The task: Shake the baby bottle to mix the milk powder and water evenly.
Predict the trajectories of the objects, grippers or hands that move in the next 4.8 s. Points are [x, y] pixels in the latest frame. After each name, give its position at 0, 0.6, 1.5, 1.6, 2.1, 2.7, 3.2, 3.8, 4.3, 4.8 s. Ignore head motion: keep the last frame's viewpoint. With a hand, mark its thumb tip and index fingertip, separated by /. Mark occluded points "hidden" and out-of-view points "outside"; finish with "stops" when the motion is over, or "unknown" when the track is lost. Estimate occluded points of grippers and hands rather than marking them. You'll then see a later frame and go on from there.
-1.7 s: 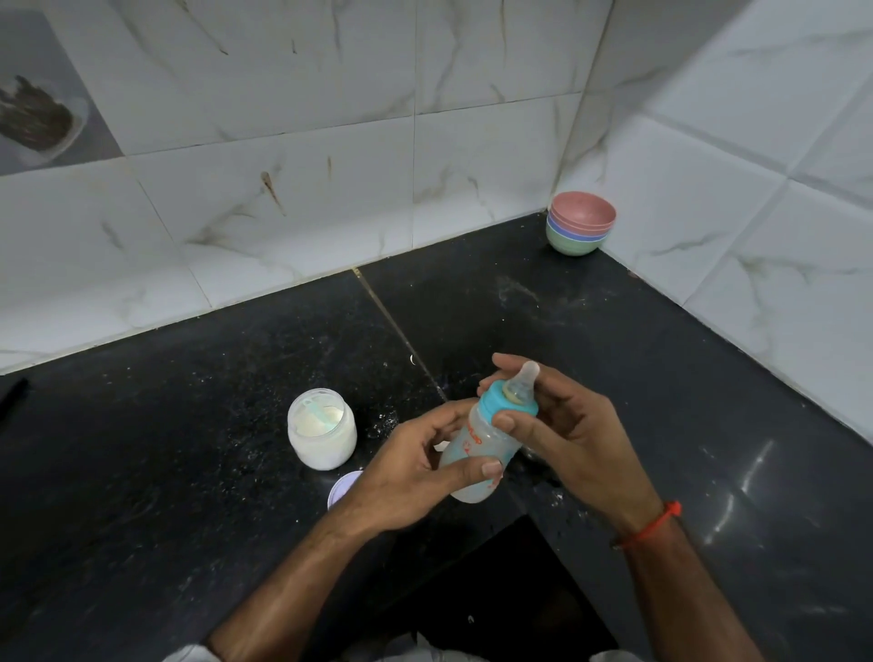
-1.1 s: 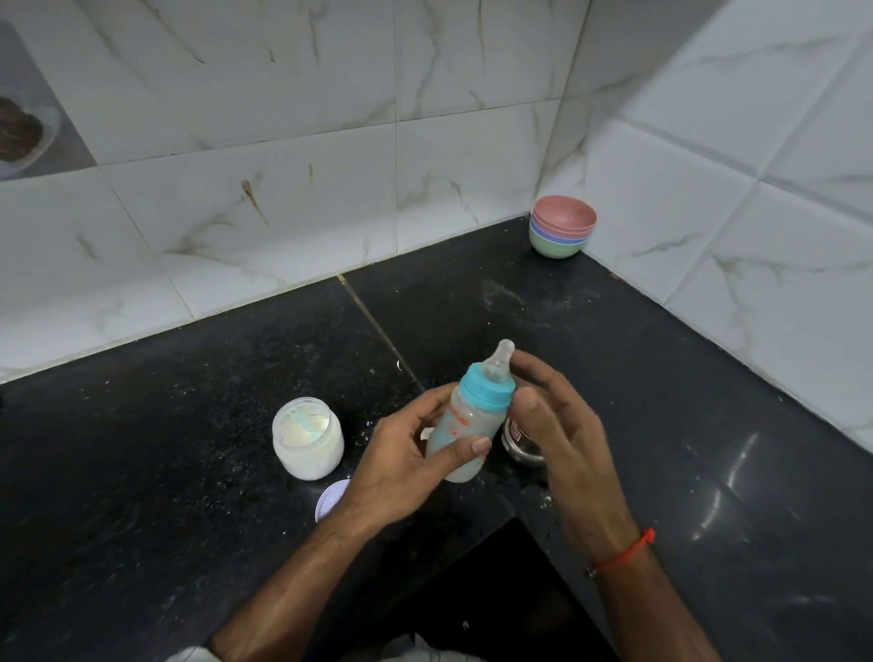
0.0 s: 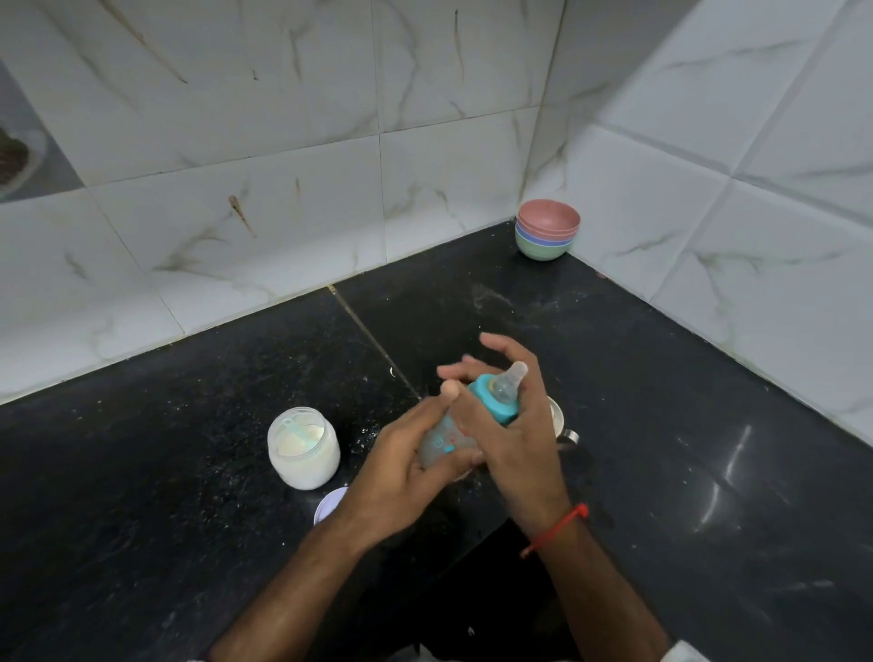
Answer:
baby bottle with blue collar: [471, 419] [491, 452] [471, 421] [472, 417] [484, 418] [521, 391] [549, 390] [512, 421] [603, 358] [505, 420]
left hand: [478, 445]/[474, 399] [495, 469]/[504, 438] [492, 439]/[464, 366] [478, 455]/[432, 355] [375, 405]/[354, 338] [414, 411]/[400, 356] [420, 407]/[405, 361] [414, 402]/[409, 365] [415, 394]/[402, 355] [418, 400]/[413, 358]
right hand: [451, 387]/[484, 339] [451, 432]/[443, 354] [443, 424]/[484, 329] [445, 432]/[484, 328] [487, 387]/[515, 322] [544, 360]/[571, 324] [566, 361]/[594, 322] [515, 409]/[556, 333] [634, 350]/[631, 344] [522, 398]/[558, 338]

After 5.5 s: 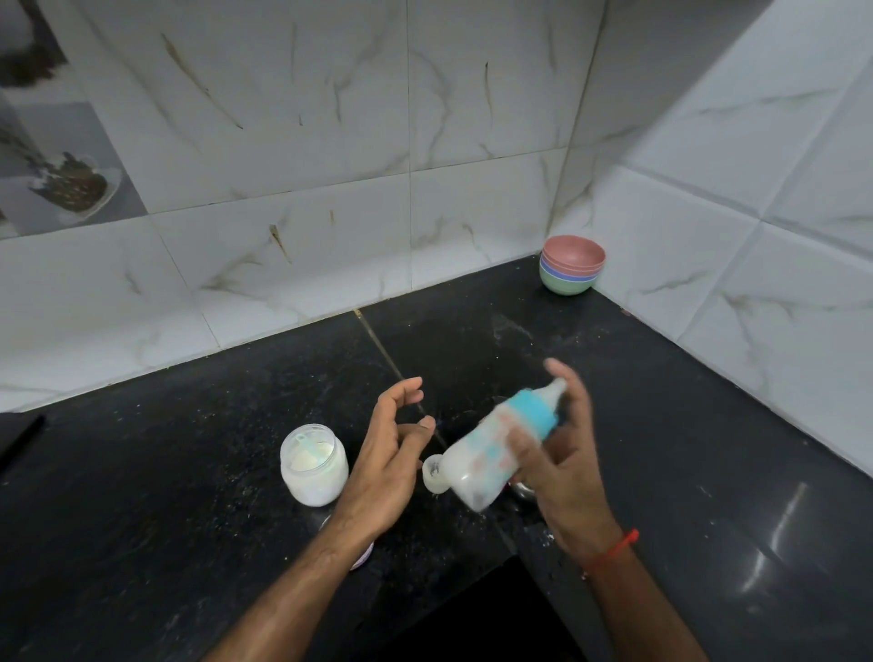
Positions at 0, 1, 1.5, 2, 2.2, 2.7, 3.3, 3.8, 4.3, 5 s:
baby bottle with blue collar: [499, 446] [615, 391] [512, 446] [512, 456] [615, 395] [552, 418] [499, 462] [559, 420] [581, 401] [500, 439]
right hand: [513, 419]/[549, 362] [648, 387]/[614, 370] [520, 424]/[562, 354] [522, 431]/[553, 368] [651, 384]/[636, 373] [591, 397]/[570, 378] [504, 447]/[535, 373] [591, 392]/[600, 368] [625, 390]/[611, 378] [508, 411]/[540, 356]

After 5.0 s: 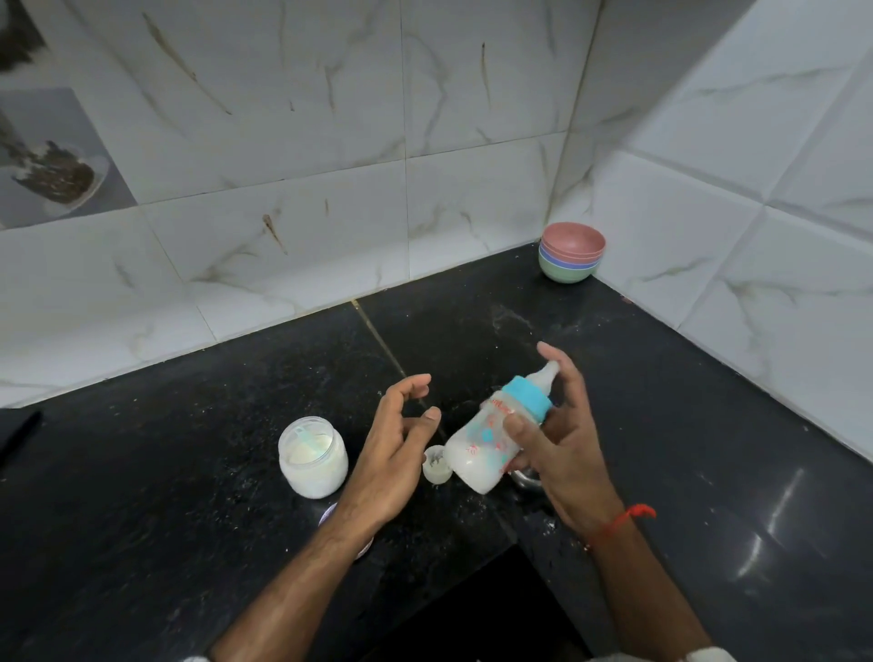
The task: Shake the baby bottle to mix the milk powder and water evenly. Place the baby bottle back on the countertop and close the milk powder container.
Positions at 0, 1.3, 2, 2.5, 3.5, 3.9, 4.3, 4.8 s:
baby bottle with blue collar: [499, 431] [68, 405] [54, 403] [161, 378] [522, 362] [568, 366] [576, 355] [515, 377]
left hand: [431, 410]/[433, 376] [287, 409]/[307, 390] [102, 417]/[68, 400] [171, 384]/[163, 366] [477, 354]/[454, 317] [442, 362]/[444, 348] [437, 372]/[444, 362] [439, 368]/[447, 360]
right hand: [507, 403]/[540, 347] [447, 383]/[435, 385] [416, 384]/[396, 390] [377, 369]/[364, 375] [513, 365]/[578, 297] [545, 369]/[602, 318] [582, 340]/[610, 331] [515, 368]/[557, 326]

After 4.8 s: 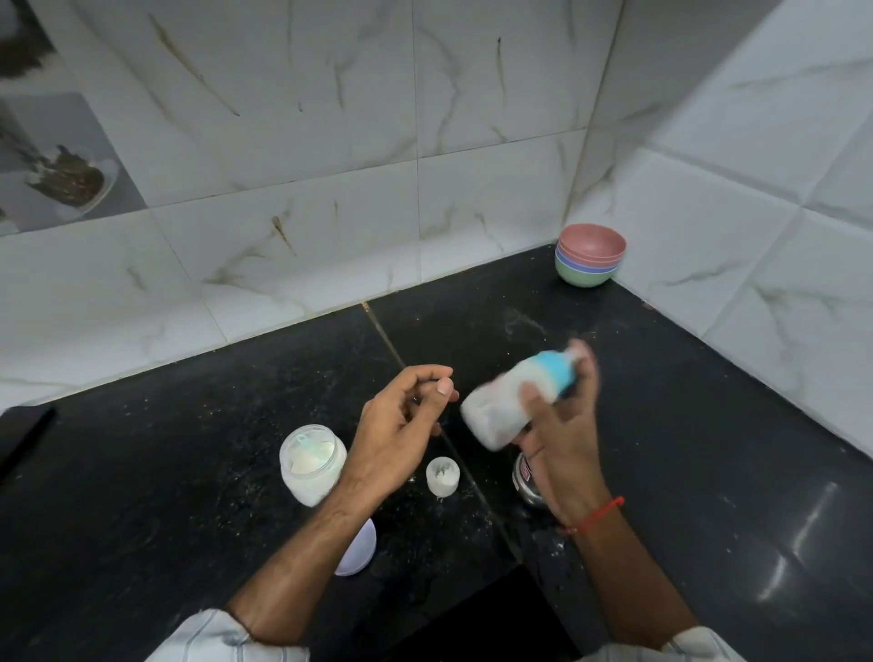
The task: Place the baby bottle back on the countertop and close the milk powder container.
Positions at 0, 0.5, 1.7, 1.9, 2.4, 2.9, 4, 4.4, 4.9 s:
baby bottle with blue collar: [520, 397] [512, 407] [446, 404] stops
glass jar of milk powder: [312, 464] [312, 464] [312, 464] [312, 464] [312, 463] [326, 464] [389, 488] [409, 504] [402, 499]
lavender jar lid: [352, 546] [352, 546] [352, 546] [352, 546] [341, 541] [392, 463] [424, 472] [443, 487] [434, 485]
left hand: [441, 383]/[450, 374] [434, 384]/[443, 373] [314, 452]/[318, 436] [292, 454]/[292, 436] [326, 497]/[286, 431] [357, 498]/[322, 433] [405, 545]/[400, 442] [425, 562]/[417, 447] [416, 552]/[415, 449]
right hand: [522, 385]/[569, 339] [507, 399]/[565, 336] [442, 417]/[452, 378] [428, 407]/[456, 354] [322, 571]/[333, 503] [383, 471]/[396, 454] [415, 517]/[402, 424] [413, 435]/[464, 479] [393, 460]/[444, 449]

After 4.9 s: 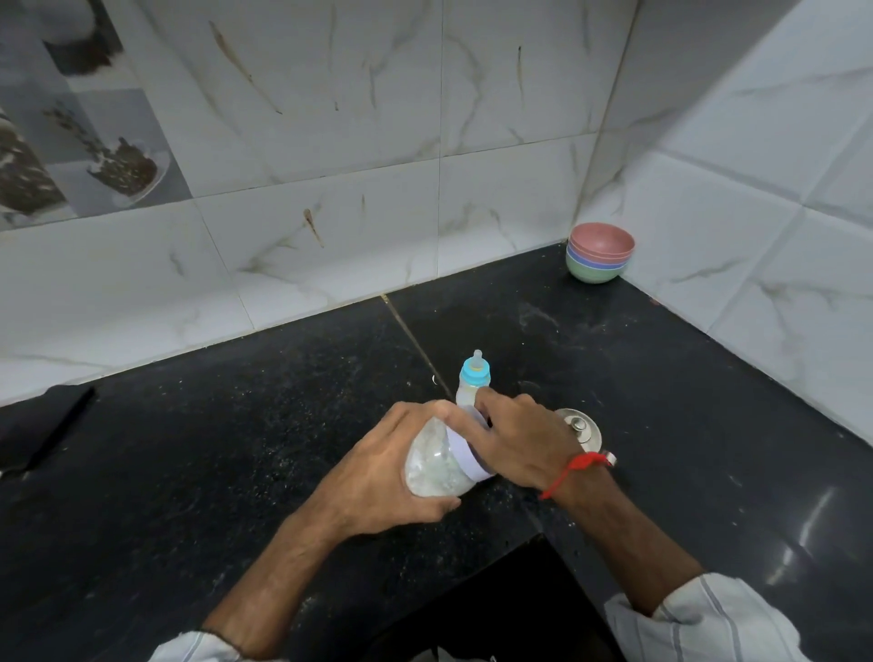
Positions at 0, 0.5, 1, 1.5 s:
glass jar of milk powder: [442, 459] [427, 425] [402, 388] [408, 387]
lavender jar lid: [471, 446] [446, 405] [406, 363] [404, 368]
left hand: [455, 506]/[456, 412] [454, 463]/[444, 378] [432, 405]/[389, 359] [437, 418]/[381, 357]
right hand: [439, 418]/[478, 416] [424, 405]/[446, 378] [441, 366]/[452, 344] [447, 386]/[463, 373]

